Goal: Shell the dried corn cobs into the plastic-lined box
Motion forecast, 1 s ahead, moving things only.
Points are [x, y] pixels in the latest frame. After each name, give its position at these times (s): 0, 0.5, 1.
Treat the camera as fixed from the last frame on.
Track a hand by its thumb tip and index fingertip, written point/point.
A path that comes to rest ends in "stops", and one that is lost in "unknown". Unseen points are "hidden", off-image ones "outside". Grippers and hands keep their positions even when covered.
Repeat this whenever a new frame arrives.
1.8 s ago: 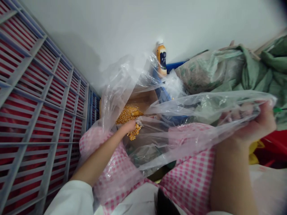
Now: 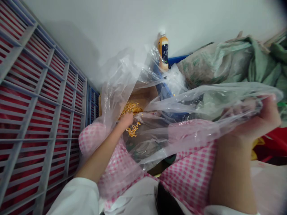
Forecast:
left hand: [132, 121]/[133, 118] [136, 139]/[140, 125] [132, 120]/[132, 116]
right hand: [274, 97]/[261, 103] [267, 97]/[257, 102] [266, 98]/[255, 102]

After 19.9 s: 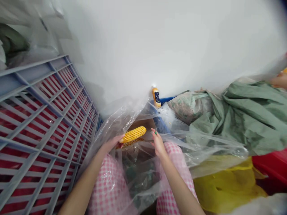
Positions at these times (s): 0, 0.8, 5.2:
dried yellow corn cob: [134, 135] [140, 151] hidden
left hand: [125, 136]/[127, 142] [140, 143]/[142, 146] unknown

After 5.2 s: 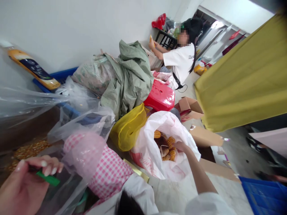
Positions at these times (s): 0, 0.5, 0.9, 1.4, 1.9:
green-handled shelling tool: hidden hidden hidden [61, 172] [83, 176]
dried yellow corn cob: hidden [175, 142] [174, 152] [163, 153] [175, 148]

